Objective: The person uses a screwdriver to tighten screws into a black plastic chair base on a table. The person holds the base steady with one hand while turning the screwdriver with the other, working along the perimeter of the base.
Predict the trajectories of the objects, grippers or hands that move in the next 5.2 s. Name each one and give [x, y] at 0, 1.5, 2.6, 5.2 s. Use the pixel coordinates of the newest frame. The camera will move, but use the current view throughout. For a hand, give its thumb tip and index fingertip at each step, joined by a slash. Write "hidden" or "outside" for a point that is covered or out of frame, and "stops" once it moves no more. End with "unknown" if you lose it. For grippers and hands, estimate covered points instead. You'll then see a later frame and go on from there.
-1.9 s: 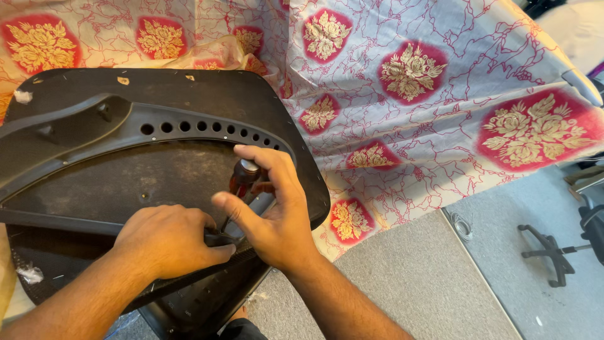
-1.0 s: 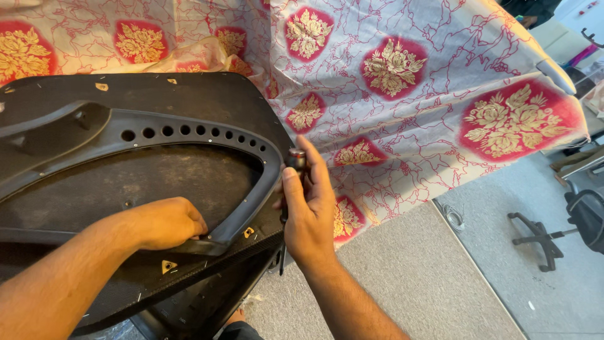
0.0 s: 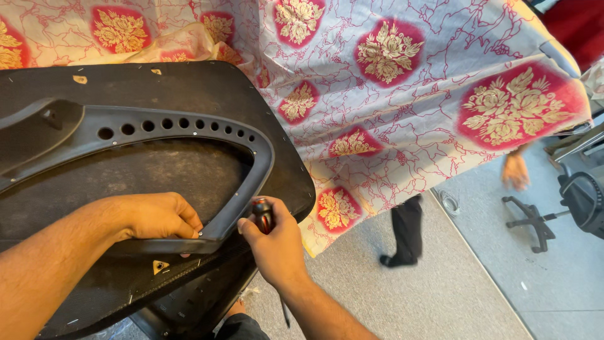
black plastic chair armrest frame with holes: [104, 143] [89, 147] stops
screwdriver with red and black handle: [267, 231] [237, 258] stops
left hand: [198, 243]/[199, 245] [197, 230]/[193, 225] [207, 237]/[181, 230] [74, 217]/[51, 201]
right hand: [238, 219]/[250, 201] [218, 221]/[231, 237] [216, 222]/[229, 238] [211, 225]/[225, 238]

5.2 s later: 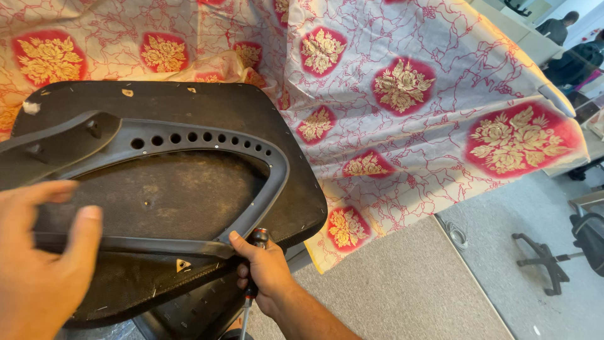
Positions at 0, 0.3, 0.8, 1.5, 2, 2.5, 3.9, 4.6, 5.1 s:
screwdriver with red and black handle: [253, 271] [264, 266] [289, 212] [248, 181] [229, 176] [233, 178] [243, 173] [228, 180] [222, 176]
left hand: [121, 214]/[103, 198] [238, 246]/[212, 217] [213, 272]/[204, 241] [231, 262]/[226, 227] stops
right hand: [233, 233]/[244, 247] [238, 234]/[239, 251] [288, 184]/[282, 171] [237, 182]/[245, 154] [213, 187]/[230, 153] [215, 188]/[220, 148] [225, 177]/[237, 139] [219, 191]/[220, 155] [208, 183]/[213, 149]

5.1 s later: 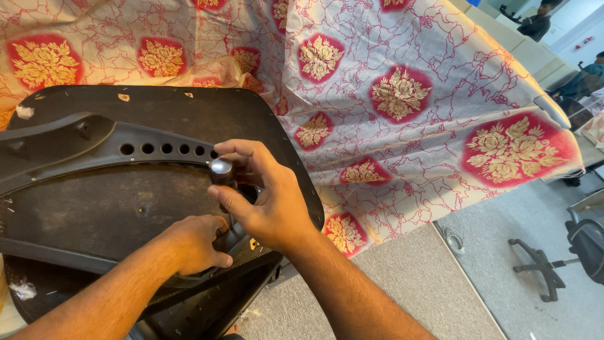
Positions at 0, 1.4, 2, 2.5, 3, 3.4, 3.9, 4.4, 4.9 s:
screwdriver with red and black handle: [224, 181] [236, 181] [246, 177] [246, 176] [259, 178] [257, 175] [320, 170] [280, 253] [278, 251]
left hand: [229, 266]/[223, 234] [229, 266]/[223, 231] [228, 268]/[223, 234] [228, 267]/[224, 234] [228, 267]/[224, 234] [229, 267]/[224, 233] [231, 248]/[226, 228] [231, 231]/[227, 229] [231, 229]/[220, 226]
right hand: [209, 188]/[214, 154] [218, 190]/[225, 151] [230, 185]/[241, 147] [237, 183]/[249, 145] [251, 183]/[257, 142] [252, 179]/[258, 144] [320, 161]/[333, 128] [258, 222]/[266, 222] [254, 218]/[260, 228]

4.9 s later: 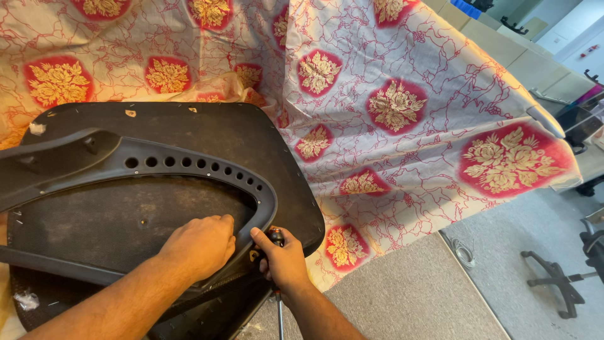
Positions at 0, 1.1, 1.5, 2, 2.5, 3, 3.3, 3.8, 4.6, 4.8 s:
black plastic chair armrest frame with holes: [130, 172] [127, 173] [132, 173] [131, 173] [130, 173] [158, 159] stops
screwdriver with red and black handle: [277, 263] [276, 264] [278, 264] [278, 263] [276, 265] [264, 291] [270, 287] [277, 195] [254, 197] [258, 195]
left hand: [231, 240]/[221, 238] [30, 213]/[39, 219] unknown
right hand: [253, 230]/[260, 240] [251, 231]/[257, 241] [253, 232]/[260, 242] [253, 233]/[259, 242] [252, 233]/[260, 244] [232, 280]/[243, 281] [258, 258]/[247, 244] [276, 190]/[290, 159] [238, 202]/[260, 170] [249, 202]/[266, 166]

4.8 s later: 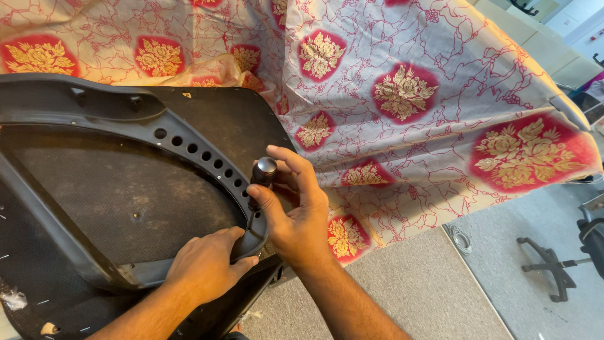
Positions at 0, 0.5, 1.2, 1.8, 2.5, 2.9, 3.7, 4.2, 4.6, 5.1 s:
screwdriver with red and black handle: [261, 184] [267, 183] [268, 189] [264, 183] [265, 189] [267, 185] [274, 179] [265, 178] [274, 182] [264, 184]
right hand: [251, 192]/[269, 153] [252, 187]/[270, 154] [252, 192]/[267, 161] [252, 183]/[265, 150] [253, 187]/[264, 153] [252, 187]/[268, 153] [262, 179]/[285, 141] [258, 184]/[270, 147] [261, 186]/[274, 151] [253, 190]/[269, 151]

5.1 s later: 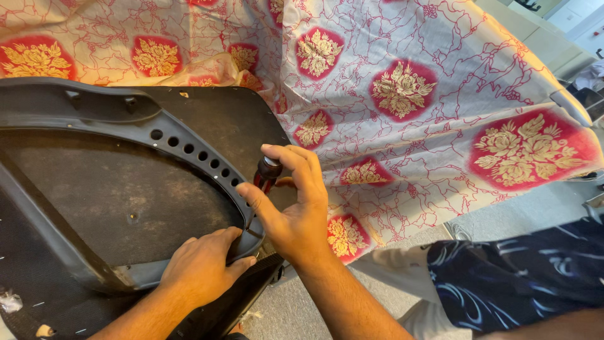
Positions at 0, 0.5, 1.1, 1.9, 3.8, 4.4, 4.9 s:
screwdriver with red and black handle: [263, 181] [264, 173] [260, 183] [298, 172] [280, 220] stops
left hand: [251, 263]/[237, 237] [250, 264]/[235, 239] [250, 261]/[235, 233] [256, 248]/[236, 228] unknown
right hand: [253, 187]/[269, 148] [250, 182]/[270, 145] [245, 188]/[262, 149] [297, 171]/[324, 132] [254, 199]/[252, 199] [253, 198]/[256, 204] [252, 200]/[255, 206]

